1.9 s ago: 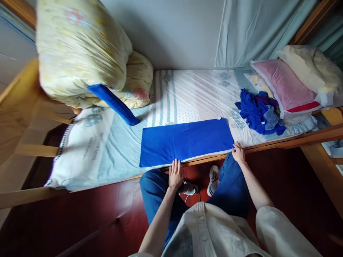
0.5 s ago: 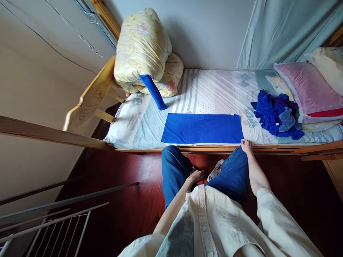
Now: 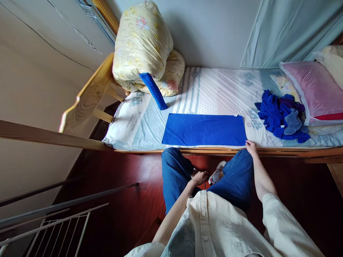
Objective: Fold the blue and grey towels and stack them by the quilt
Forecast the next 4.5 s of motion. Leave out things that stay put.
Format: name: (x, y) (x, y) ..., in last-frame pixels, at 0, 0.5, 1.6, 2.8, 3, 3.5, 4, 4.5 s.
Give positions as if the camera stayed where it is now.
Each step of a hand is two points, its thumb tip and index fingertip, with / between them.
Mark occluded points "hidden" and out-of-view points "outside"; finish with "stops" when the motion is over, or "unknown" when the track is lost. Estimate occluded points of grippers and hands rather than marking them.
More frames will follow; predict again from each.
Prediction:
blue towel with white tag: (204, 130) (204, 130) (201, 128) (204, 126) (202, 123) (202, 109) (207, 128) (206, 117)
right hand: (246, 142)/(244, 140) (245, 145)/(243, 138) (206, 120)/(203, 119) (214, 99)/(216, 99) (224, 93)/(228, 94) (247, 87)/(253, 85) (253, 112)/(258, 109) (235, 99)/(240, 97)

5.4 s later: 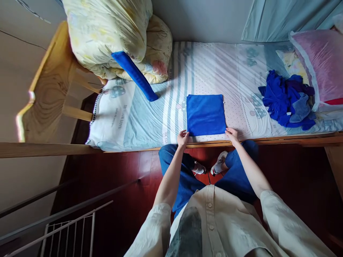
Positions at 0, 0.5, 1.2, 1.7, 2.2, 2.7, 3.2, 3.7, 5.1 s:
blue towel with white tag: (206, 115) (206, 117) (206, 121) (206, 121) (206, 121) (206, 122) (205, 120) (204, 118) (207, 121)
left hand: (190, 131)/(187, 131) (191, 137)/(187, 136) (192, 130)/(188, 129) (190, 107)/(188, 106) (186, 102)/(186, 101) (188, 104)/(188, 103) (197, 107)/(195, 101) (204, 117)/(202, 109) (192, 140)/(187, 136)
right hand: (224, 130)/(226, 130) (225, 135)/(227, 132) (224, 134)/(224, 130) (218, 112)/(219, 110) (219, 102)/(219, 102) (217, 102)/(218, 101) (207, 108)/(207, 101) (208, 114)/(207, 106) (226, 136)/(228, 134)

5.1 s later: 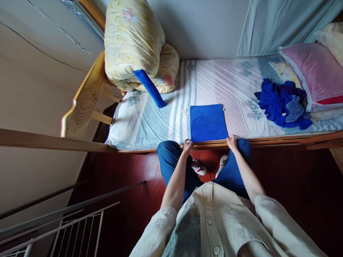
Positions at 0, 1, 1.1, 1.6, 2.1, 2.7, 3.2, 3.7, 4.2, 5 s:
right hand: (226, 136)/(228, 135) (224, 138)/(223, 136) (223, 138)/(223, 136) (223, 133)/(224, 133) (223, 134)/(225, 135) (224, 134)/(225, 135) (224, 133)/(225, 134) (224, 133)/(225, 134) (225, 133)/(225, 133) (221, 138)/(220, 133)

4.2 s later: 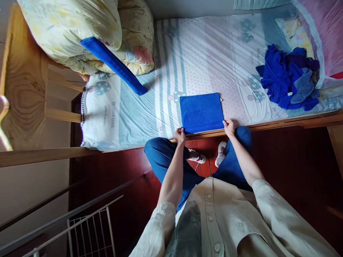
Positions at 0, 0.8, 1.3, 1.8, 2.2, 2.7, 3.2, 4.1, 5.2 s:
left hand: (181, 127)/(183, 129) (191, 132)/(191, 126) (185, 133)/(191, 126) (184, 131)/(186, 127) (183, 126)/(183, 127) (183, 129)/(183, 130) (183, 129)/(183, 129) (190, 131)/(190, 125) (184, 131)/(186, 125)
right hand: (222, 120)/(223, 121) (219, 128)/(217, 121) (224, 125)/(220, 121) (222, 126)/(221, 123) (221, 123)/(222, 123) (223, 124)/(222, 122) (223, 124)/(222, 122) (220, 127)/(217, 124) (223, 126)/(220, 122)

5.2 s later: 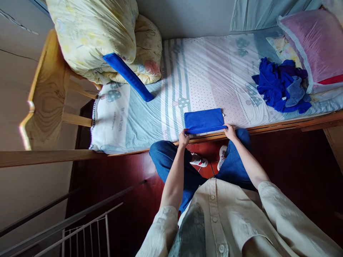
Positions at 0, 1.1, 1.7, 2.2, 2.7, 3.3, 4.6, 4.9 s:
left hand: (187, 134)/(189, 129) (187, 130)/(187, 128) (185, 132)/(185, 130) (186, 132)/(185, 131) (184, 130)/(184, 131) (190, 132)/(190, 129) (184, 126)/(184, 127) (184, 128)/(184, 130)
right hand: (224, 128)/(221, 125) (222, 126)/(223, 126) (222, 126)/(225, 128) (222, 125)/(225, 129) (223, 125)/(223, 127) (219, 129)/(219, 124) (221, 121)/(222, 125) (221, 121)/(222, 124)

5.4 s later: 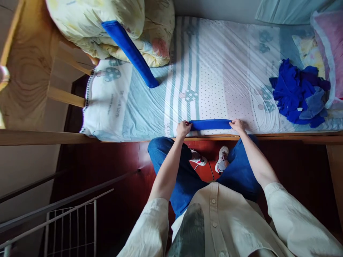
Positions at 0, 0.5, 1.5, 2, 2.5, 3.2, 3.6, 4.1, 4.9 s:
blue towel with white tag: (211, 125) (209, 124) (170, 82) (147, 64) (144, 66) (136, 66) (132, 69) stops
crumpled blue towel: hidden hidden hidden hidden hidden hidden (283, 93) (291, 90) (287, 147)
left hand: (191, 124)/(189, 123) (195, 124)/(196, 121) (168, 100)/(162, 90) (152, 91)/(145, 83) (152, 91)/(147, 85) (151, 94)/(150, 90) (205, 130)/(208, 126) (206, 135)/(209, 129) (233, 161)/(237, 150)
right hand: (229, 122)/(230, 124) (201, 124)/(198, 116) (137, 72)/(147, 68) (102, 47)/(117, 47) (112, 53)/(122, 46) (166, 81)/(170, 74) (256, 110)/(258, 107) (279, 101)/(280, 98) (257, 168)/(255, 167)

